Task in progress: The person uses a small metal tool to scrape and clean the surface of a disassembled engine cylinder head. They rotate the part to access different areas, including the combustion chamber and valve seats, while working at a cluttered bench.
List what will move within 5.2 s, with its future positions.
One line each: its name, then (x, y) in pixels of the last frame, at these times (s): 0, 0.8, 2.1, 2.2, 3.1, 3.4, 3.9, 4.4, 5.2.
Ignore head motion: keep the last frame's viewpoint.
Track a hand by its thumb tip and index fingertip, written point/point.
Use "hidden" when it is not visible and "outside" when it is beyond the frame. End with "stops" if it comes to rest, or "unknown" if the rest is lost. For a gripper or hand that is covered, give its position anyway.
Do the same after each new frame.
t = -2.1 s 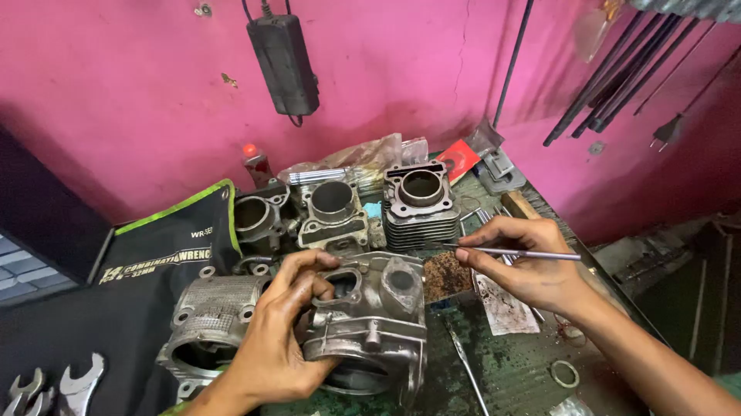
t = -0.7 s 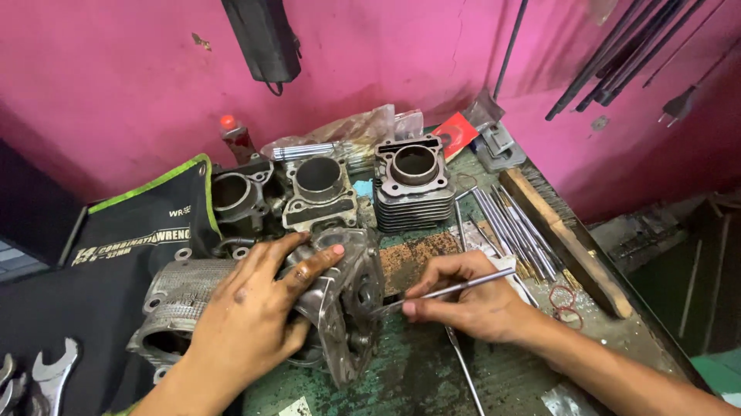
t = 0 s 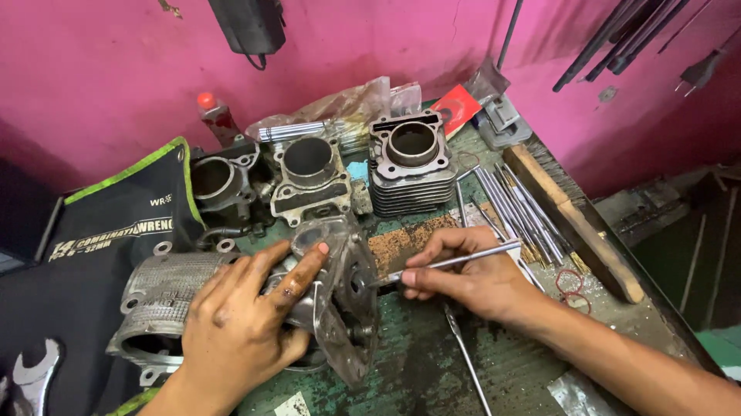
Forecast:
thin silver-handled brush: (449, 262) (456, 264) (452, 269) (451, 269) (445, 275) (443, 278) (454, 265) (446, 253) (445, 260)
right hand: (404, 281)/(411, 273) (405, 284)/(411, 275) (403, 283)/(409, 276) (403, 280)/(410, 270) (397, 288)/(403, 277) (399, 288)/(403, 279) (407, 278)/(410, 263) (404, 261)/(413, 256) (400, 267)/(410, 262)

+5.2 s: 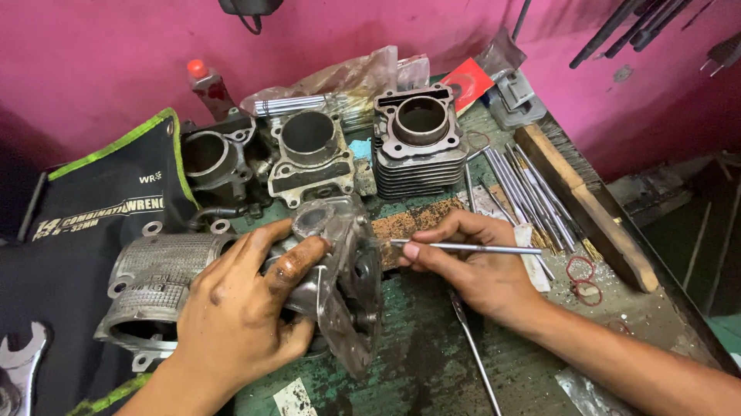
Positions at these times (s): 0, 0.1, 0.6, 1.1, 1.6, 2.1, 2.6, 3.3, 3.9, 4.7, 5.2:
thin silver-handled brush: (456, 246) (462, 245) (460, 237) (458, 245) (454, 251) (466, 240) (461, 239) (458, 250) (455, 265) (456, 271) (454, 290)
right hand: (408, 253)/(418, 247) (412, 250)/(422, 243) (414, 241)/(424, 239) (409, 251)/(419, 248) (406, 257)/(417, 253) (412, 245)/(425, 243) (415, 242)/(429, 243) (406, 256)/(418, 252) (406, 271)/(412, 264) (404, 276)/(412, 270) (405, 290)/(408, 282)

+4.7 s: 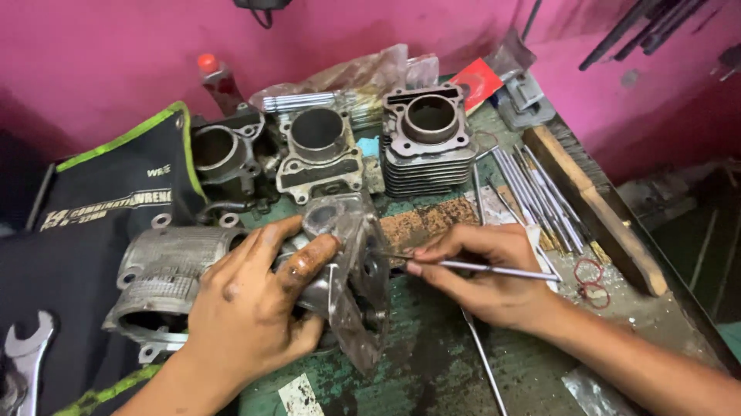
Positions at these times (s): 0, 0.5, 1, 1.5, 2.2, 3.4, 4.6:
thin silver-handled brush: (465, 266) (463, 285) (469, 275) (481, 247) (483, 269) (482, 305) (486, 254)
left hand: (305, 310)/(331, 240) (304, 303)/(329, 236) (304, 308)/(326, 239) (303, 305)/(326, 237) (305, 303)/(326, 234) (309, 303)/(328, 236) (298, 290)/(311, 215)
right hand: (413, 270)/(421, 264) (414, 284)/(417, 276) (417, 281)/(426, 273) (426, 261)/(437, 254) (426, 307)/(435, 288) (425, 331)/(432, 319) (443, 290)/(451, 278)

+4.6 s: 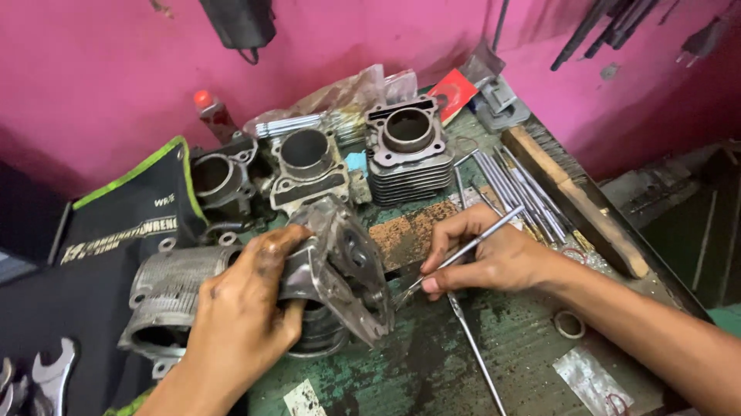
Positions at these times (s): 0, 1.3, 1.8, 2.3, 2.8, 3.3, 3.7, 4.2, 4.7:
thin silver-handled brush: (461, 253) (466, 234) (472, 232) (495, 231) (491, 295) (525, 290) (494, 299) (491, 316) (502, 319)
left hand: (293, 299)/(300, 229) (305, 288)/(306, 223) (301, 288)/(307, 216) (304, 287)/(307, 211) (293, 287)/(304, 204) stops
right hand: (425, 290)/(431, 278) (430, 269)/(435, 258) (434, 266)/(437, 259) (435, 260)/(448, 253) (426, 315)/(435, 303) (445, 303)/(452, 294) (428, 314)/(430, 303) (422, 321)/(432, 310) (431, 321)/(436, 314)

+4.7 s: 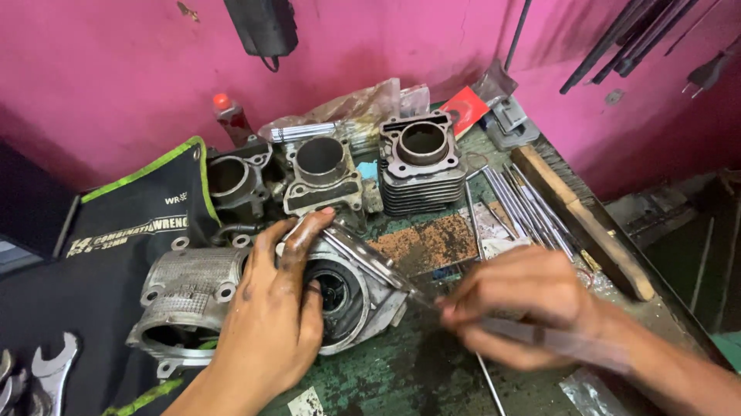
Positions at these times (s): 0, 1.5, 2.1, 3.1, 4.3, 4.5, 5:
thin silver-handled brush: (521, 332) (489, 225) (463, 230) (467, 229) (460, 229) (467, 222) (463, 230)
left hand: (309, 291)/(325, 211) (375, 343)/(327, 209) stops
right hand: (449, 331)/(454, 324) (460, 239)/(441, 224) (457, 234)/(434, 227) (453, 243)/(463, 233) (447, 241)/(448, 233) (460, 231)/(457, 224) (447, 242)/(446, 237)

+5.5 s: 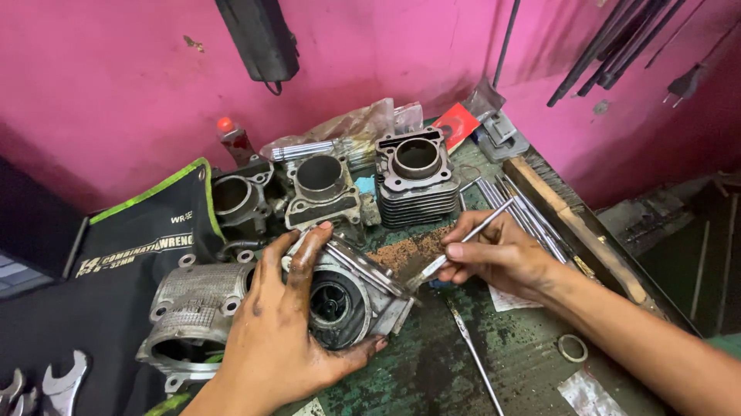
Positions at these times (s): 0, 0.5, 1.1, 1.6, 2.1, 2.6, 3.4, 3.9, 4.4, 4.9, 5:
right hand: (452, 255)/(447, 246) (454, 245)/(453, 235) (455, 244)/(456, 236) (447, 254)/(446, 250) (448, 256)/(449, 248) (459, 240)/(463, 233) (456, 249)/(455, 241) (444, 253)/(447, 246) (449, 255)/(450, 248) (445, 263)/(453, 247) (440, 268)/(452, 252)

